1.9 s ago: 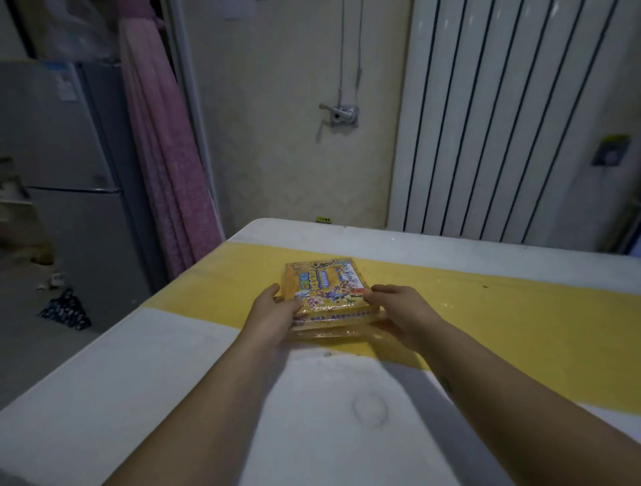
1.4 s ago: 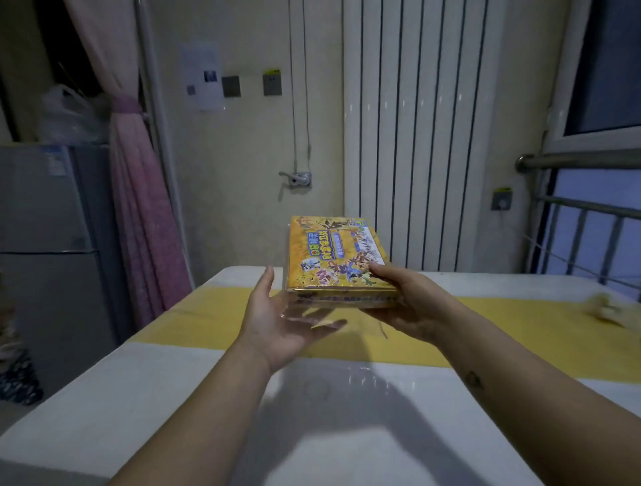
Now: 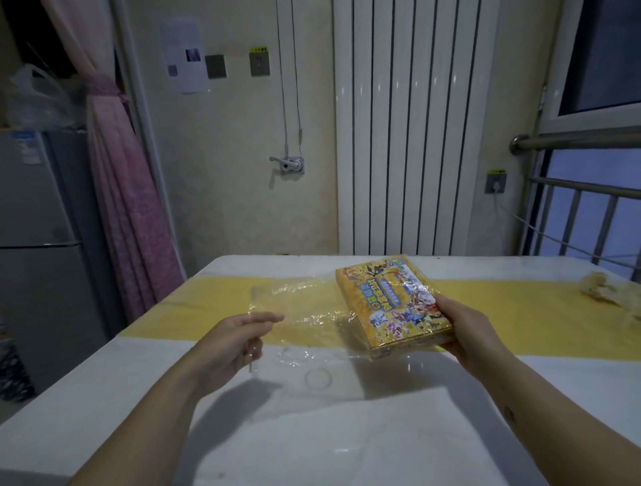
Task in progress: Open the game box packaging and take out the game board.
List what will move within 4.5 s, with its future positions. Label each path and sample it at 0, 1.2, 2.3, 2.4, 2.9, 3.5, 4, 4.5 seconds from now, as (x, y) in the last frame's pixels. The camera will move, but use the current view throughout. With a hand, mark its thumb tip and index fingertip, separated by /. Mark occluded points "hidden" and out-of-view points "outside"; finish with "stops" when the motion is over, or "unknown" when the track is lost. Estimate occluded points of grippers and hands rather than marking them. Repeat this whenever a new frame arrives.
yellow game box: (393, 304) (363, 309) (322, 287) (316, 286) (296, 297) (151, 301) (139, 310) (177, 309)
clear plastic wrapper: (325, 316) (298, 331) (311, 282) (341, 281) (380, 269) (274, 317) (215, 304) (215, 304)
left hand: (273, 324)/(284, 318) (342, 326)/(346, 327) (286, 292)/(281, 272) (277, 300)/(285, 286) (264, 300)/(257, 286) (104, 315)/(123, 306) (94, 324)/(112, 314) (137, 318)/(145, 305)
right hand: (433, 300)/(424, 302) (407, 292)/(395, 304) (403, 281)/(400, 288) (414, 280)/(411, 284) (360, 302)/(360, 306) (299, 306)/(306, 296) (232, 326)/(254, 305) (247, 310)/(254, 303)

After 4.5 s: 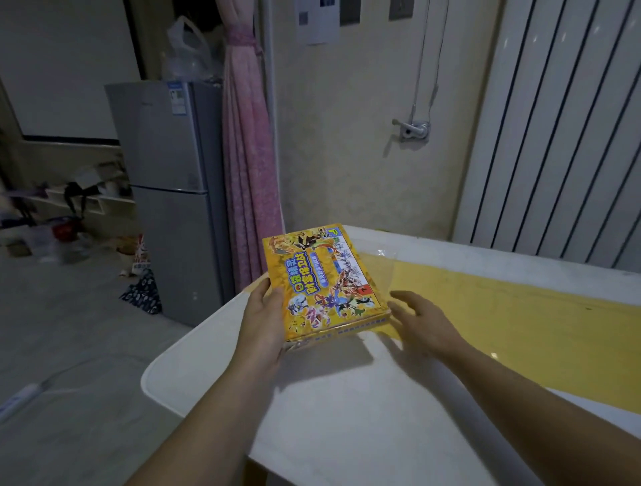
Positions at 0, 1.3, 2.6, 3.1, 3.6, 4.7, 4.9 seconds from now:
yellow game box: (322, 283) (566, 424) (559, 387) (549, 400) (513, 431) (474, 420) (428, 391)
clear plastic tray: hidden hidden outside outside outside outside (604, 441)
colorful folding game board: hidden hidden hidden hidden hidden (590, 402) (565, 375)
left hand: (283, 285)/(292, 272) outside outside outside outside outside/(570, 332) (513, 462)/(512, 307)
right hand: (388, 297)/(391, 289) outside outside outside (606, 427)/(597, 443) (592, 406)/(573, 386) (584, 373)/(567, 369)

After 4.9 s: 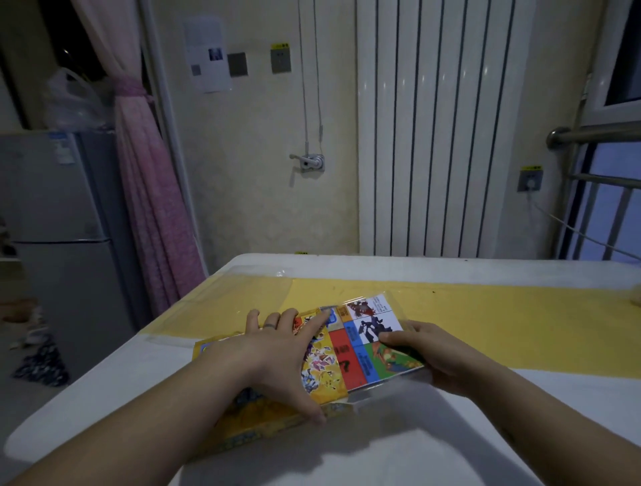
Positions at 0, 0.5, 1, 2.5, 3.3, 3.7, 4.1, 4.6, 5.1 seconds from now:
yellow game box: (268, 379) (260, 285) (162, 285) (216, 298) stops
clear plastic tray: (376, 381) (327, 325) (291, 304) (176, 367) (147, 398) (138, 368) stops
colorful folding game board: (369, 343) (336, 296) (293, 280) (173, 338) (135, 366) (162, 272) (308, 226) (400, 238) (376, 273)
left hand: (325, 415)/(331, 301) (238, 291)/(238, 304) (177, 285)/(184, 287) (161, 329)/(167, 322) (137, 348)/(140, 354) (149, 267)/(151, 245) (255, 201)/(276, 180) (333, 243)/(352, 232) (307, 243)/(324, 238)
right hand: (376, 338)/(372, 338) (350, 299)/(350, 305) (322, 288)/(320, 297) (219, 336)/(217, 347) (195, 371)/(192, 373) (237, 295)/(231, 273) (361, 218)/(365, 208) (427, 222)/(417, 226) (398, 228)/(399, 254)

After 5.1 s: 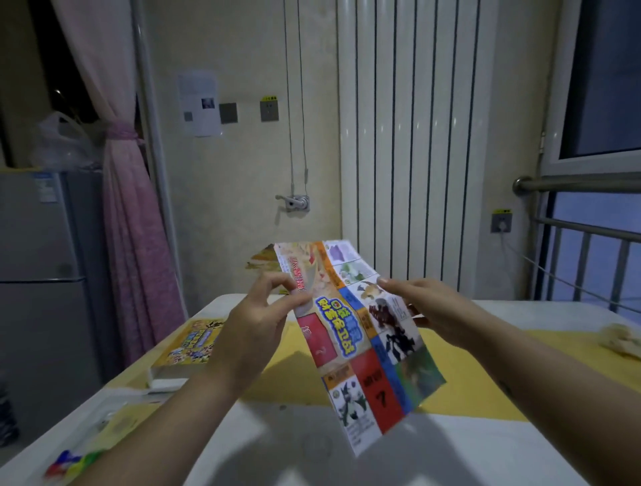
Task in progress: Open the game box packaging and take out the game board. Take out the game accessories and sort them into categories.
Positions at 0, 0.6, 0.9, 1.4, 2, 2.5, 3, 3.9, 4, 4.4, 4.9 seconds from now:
colorful folding game board: (351, 331) (363, 315) (387, 313) (423, 290) (435, 298) (408, 385) (412, 389) (413, 382) stops
yellow instruction leaflet: (125, 423) (125, 423) (125, 423) (125, 423) (125, 423) (125, 423) (125, 423) (125, 423) (125, 423) (144, 427) (137, 419)
left hand: (285, 297)/(303, 291) (277, 291)/(294, 259) (309, 285)/(301, 212) (290, 231)/(289, 217) (310, 257)/(305, 237) (321, 351)/(313, 340) (338, 360)/(323, 330) (247, 405)/(253, 381) (198, 412)/(208, 387) (131, 453)/(142, 408) (118, 431)/(136, 406)
right hand: (373, 281)/(376, 305) (356, 266)/(355, 267) (352, 267)/(350, 268) (402, 232)/(399, 225) (456, 189)/(465, 119) (415, 397)/(416, 361) (406, 415)/(416, 379) (270, 418)/(278, 386) (231, 423)/(240, 398) (158, 443)/(167, 403) (159, 428)/(159, 413)

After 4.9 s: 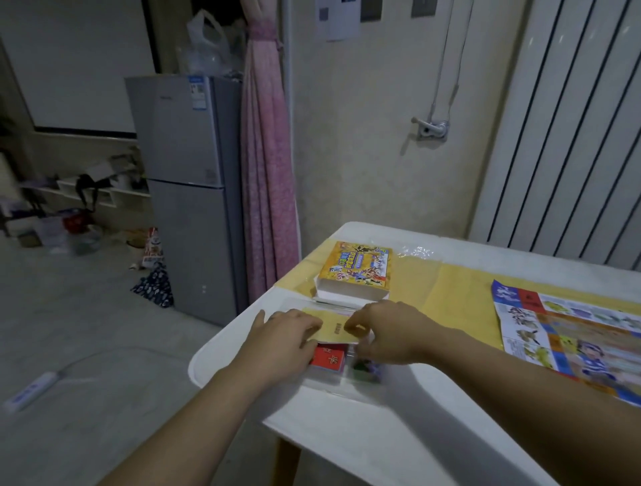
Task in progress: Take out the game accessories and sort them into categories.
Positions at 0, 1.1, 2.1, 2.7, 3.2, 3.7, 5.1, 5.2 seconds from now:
yellow instruction leaflet: (332, 327) outside outside hidden hidden hidden hidden hidden
red card deck: (327, 358) (327, 358) (327, 358) (327, 358) (327, 358) (331, 352) (322, 336) (321, 335)
left hand: (315, 332)/(324, 313) outside outside outside (345, 337)/(355, 321) (315, 343)/(321, 337) (329, 344)/(316, 347) (329, 347)/(310, 346)
right hand: (354, 340)/(344, 326) outside outside outside (415, 343)/(401, 332) (357, 336)/(348, 340) (327, 306)/(322, 305) (325, 306)/(319, 304)

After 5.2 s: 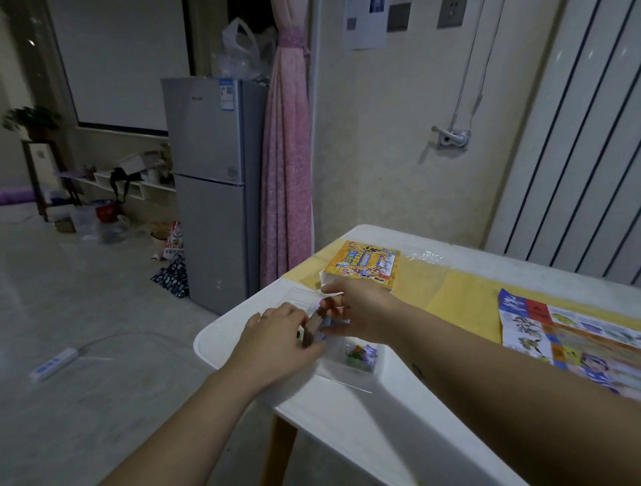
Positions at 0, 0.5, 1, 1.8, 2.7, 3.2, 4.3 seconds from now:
red card deck: (319, 321) (380, 290) (634, 347) outside outside hidden hidden
left hand: (325, 333)/(308, 330) (366, 301)/(368, 293) outside/(603, 323) outside outside outside (330, 314)/(341, 312)
right hand: (324, 293)/(320, 292) (382, 268)/(373, 287) (633, 336)/(605, 312) outside outside outside (358, 274)/(350, 272)

